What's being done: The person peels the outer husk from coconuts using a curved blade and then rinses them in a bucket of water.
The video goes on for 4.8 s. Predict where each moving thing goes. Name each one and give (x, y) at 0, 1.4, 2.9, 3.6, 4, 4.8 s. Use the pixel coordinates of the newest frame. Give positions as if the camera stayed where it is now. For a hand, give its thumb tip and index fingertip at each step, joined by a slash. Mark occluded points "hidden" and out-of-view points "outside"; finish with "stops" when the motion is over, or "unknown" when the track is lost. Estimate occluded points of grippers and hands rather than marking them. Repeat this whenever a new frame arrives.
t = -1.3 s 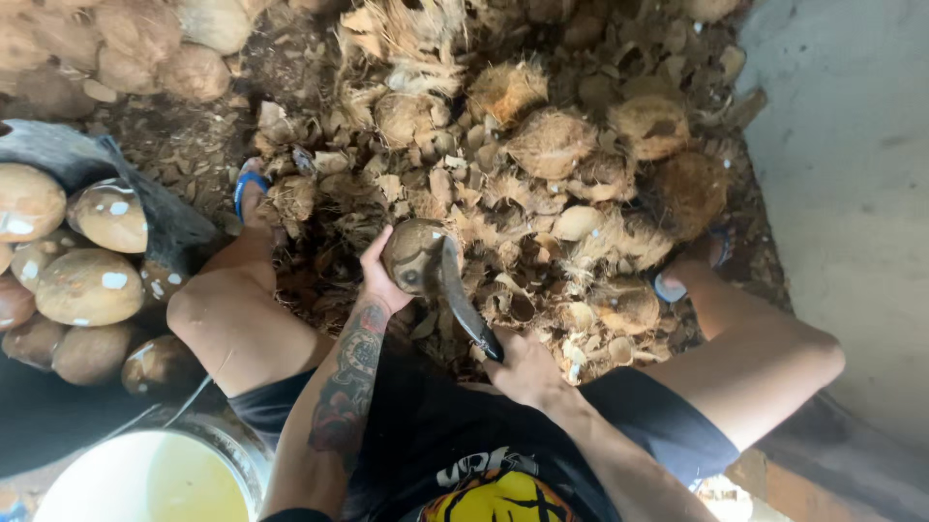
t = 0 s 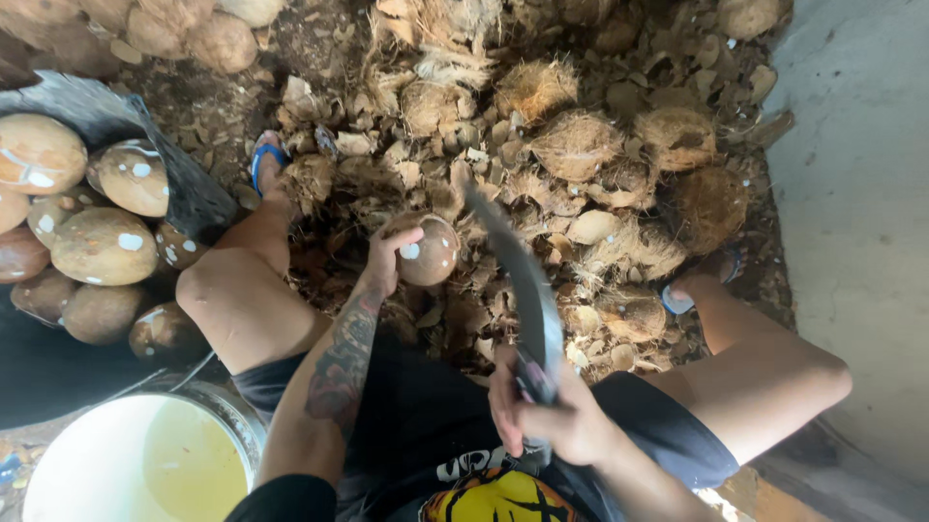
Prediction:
smooth brown coconut with white spots: (425, 249) (432, 250) (432, 249) (437, 259) (440, 262) (431, 247)
curved blade with black handle: (531, 304) (546, 328) (516, 311) (496, 304) (738, 413) (525, 338)
left hand: (424, 232)/(418, 216) (400, 218)/(433, 221) (403, 230)/(415, 227) (424, 223)/(437, 230) (428, 234)/(439, 242) (393, 215)/(436, 218)
right hand: (507, 423)/(511, 418) (497, 421)/(515, 416) (491, 346)/(493, 339) (495, 354)/(505, 379) (534, 374)/(544, 381) (503, 417)/(511, 409)

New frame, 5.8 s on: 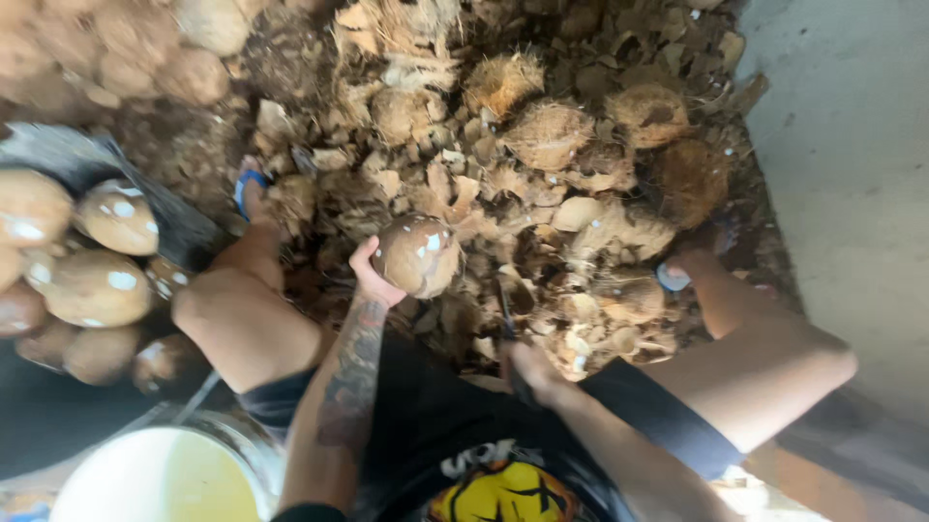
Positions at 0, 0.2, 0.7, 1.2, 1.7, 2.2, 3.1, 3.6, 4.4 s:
curved blade with black handle: (508, 322) (533, 282) (492, 287) (504, 312) (464, 295) (640, 428) (487, 282) (460, 297) (480, 289)
left hand: (375, 234)/(403, 222) (369, 231)/(406, 222) (369, 232)/(394, 221) (374, 233)/(402, 233) (385, 238)/(406, 236) (379, 236)/(408, 243) (357, 228)/(399, 219) (378, 243)/(397, 236) (379, 221)/(407, 214)
right hand: (498, 358)/(500, 364) (513, 333)/(523, 356) (495, 339)/(499, 351) (506, 357)/(516, 375) (483, 353)/(491, 347) (495, 355)/(496, 359) (490, 354)/(494, 361) (470, 364)/(480, 373) (494, 345)/(493, 356)

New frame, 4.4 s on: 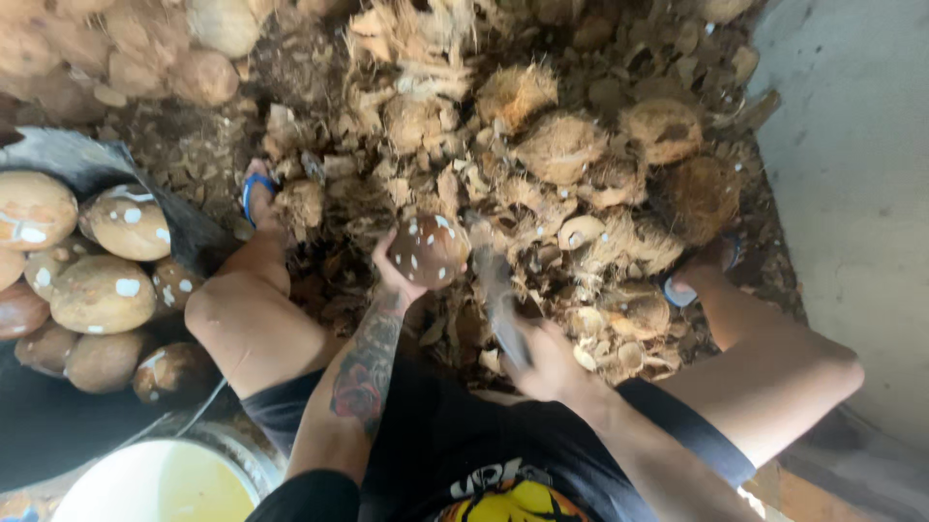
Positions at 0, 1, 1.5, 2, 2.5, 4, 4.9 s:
smooth brown coconut with white spots: (430, 251) (442, 276) (443, 274) (446, 266) (434, 275) outside outside
curved blade with black handle: (499, 300) (549, 296) (501, 316) (559, 282) (511, 319) outside outside
left hand: (395, 225)/(423, 219) (425, 243)/(442, 247) (440, 249)/(443, 245) (416, 235)/(441, 235) (426, 247)/(433, 250) outside outside
right hand: (512, 358)/(509, 369) (534, 360)/(532, 359) (520, 368)/(516, 351) (526, 350)/(529, 361) (521, 365)/(519, 352) outside outside

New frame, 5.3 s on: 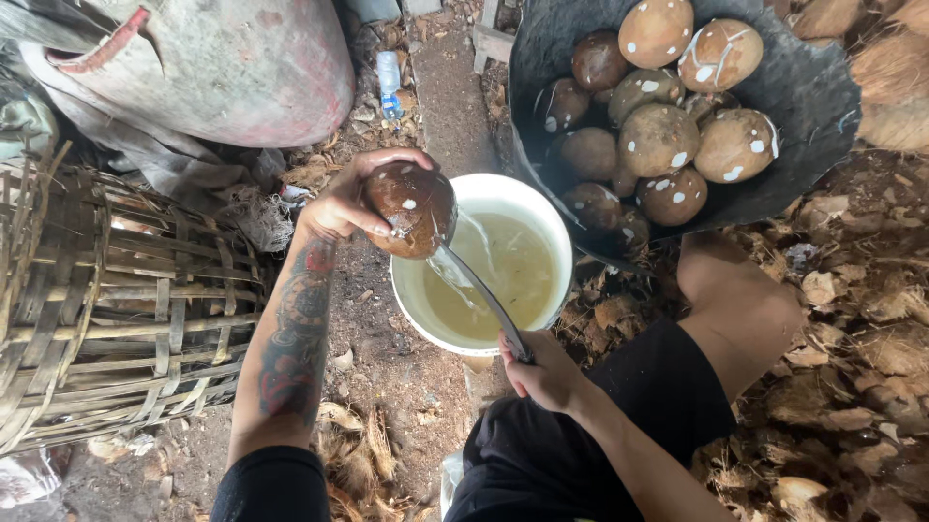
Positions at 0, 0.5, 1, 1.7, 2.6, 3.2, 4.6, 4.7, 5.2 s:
smooth brown coconut with white spots: (409, 209) (411, 200) (414, 205) (439, 168) (776, 422) (752, 414) (741, 419) (743, 424) (754, 433)
curved blade with black handle: (486, 297) (492, 296) (498, 293) (580, 267) outside (726, 487) (712, 504) (725, 482) (728, 483)
left hand: (381, 239)/(427, 171) (391, 250)/(438, 158) (404, 269)/(452, 166) (383, 156)/(420, 141) (820, 400)/(830, 404) (783, 385)/(788, 399) (774, 394)/(766, 407) (778, 396)/(771, 407) (792, 425)/(779, 419)
right hand: (509, 384)/(523, 392) (510, 370)/(518, 373) (517, 370)/(521, 370) (562, 352)/(564, 343) outside outside outside outside outside

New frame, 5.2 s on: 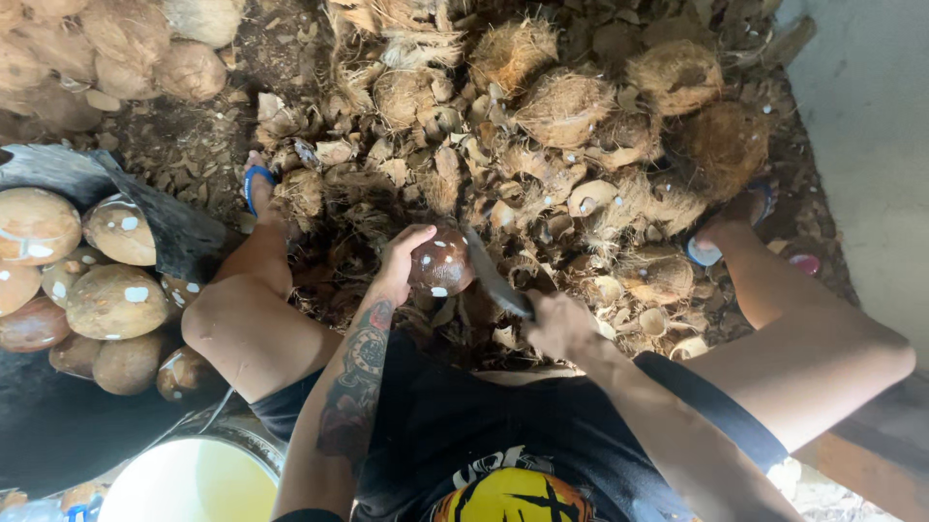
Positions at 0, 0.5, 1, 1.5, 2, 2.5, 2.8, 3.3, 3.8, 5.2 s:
smooth brown coconut with white spots: (441, 258) (436, 246) (451, 255) (453, 261) (452, 258) (442, 251) (447, 262) (449, 266) (442, 258) (9, 173)
curved blade with black handle: (491, 278) (538, 254) (520, 278) (496, 291) (489, 293) (527, 275) (483, 300) (479, 332) (520, 270) (475, 276)
left hand: (433, 229)/(434, 231) (394, 213)/(432, 214) (428, 222)/(443, 235) (438, 224)/(444, 236) (442, 223)/(441, 228) (410, 212)/(438, 217) (433, 225)/(444, 231) (426, 227)/(443, 235) (420, 218)/(436, 228) outside
right hand: (535, 336)/(534, 320) (528, 324)/(536, 314) (520, 342)/(531, 331) (527, 340)/(524, 320) (533, 341)/(526, 317) (533, 328)/(536, 320) (538, 344)/(529, 315) (527, 372)/(533, 338) (522, 320)/(529, 315) (65, 131)/(62, 106)

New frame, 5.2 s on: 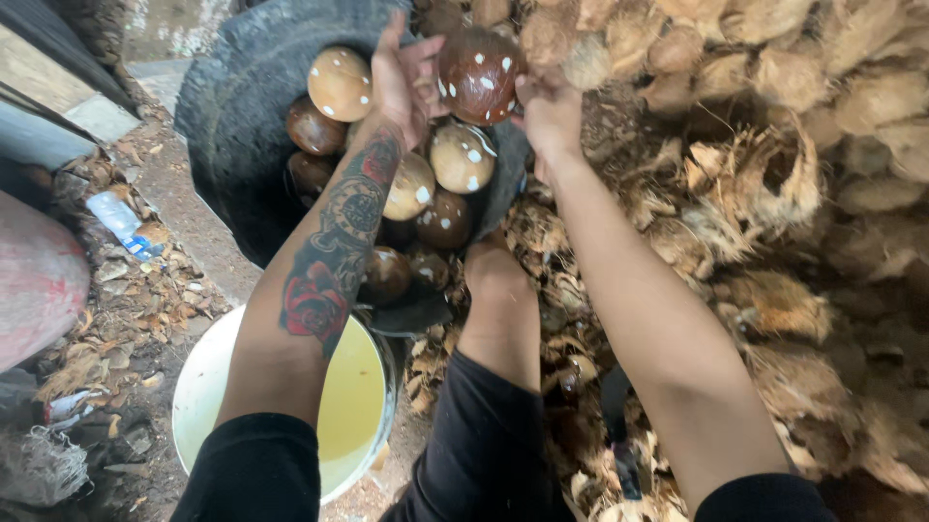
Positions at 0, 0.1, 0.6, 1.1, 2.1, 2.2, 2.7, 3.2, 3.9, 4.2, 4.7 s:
smooth brown coconut with white spots: (480, 75) (469, 81) (451, 89) (429, 93) stops
curved blade with black handle: (617, 421) (617, 421) (617, 421) (617, 421) (640, 414) (669, 416) (733, 390) (801, 388) outside outside (662, 491)
hairy tan coconut: (693, 262) (693, 262) (693, 262) (693, 262) (693, 262) (677, 270) (747, 333) (664, 344) (636, 352) (630, 361) (633, 364)
pale tuft of coconut husk: (732, 243) (732, 243) (732, 243) (732, 243) (732, 243) (732, 243) (741, 279) (729, 322) (665, 320) stops
left hand: (398, 17)/(452, 41) (397, 24)/(440, 52) (386, 43)/(409, 60) (652, 201)/(648, 193) (661, 247)/(622, 227) (656, 246)/(626, 229) (702, 283)/(672, 237) (598, 275)/(613, 286) (596, 287)/(593, 300) (591, 292)/(594, 303) (586, 294)/(595, 305)
right hand: (522, 81)/(528, 63) (509, 84)/(508, 68) (516, 111)/(515, 92) (720, 363)/(704, 375) (605, 480)/(605, 461) (619, 468)/(621, 456) (722, 346)/(717, 340) (724, 370)/(725, 364) outside outside (603, 516)/outside

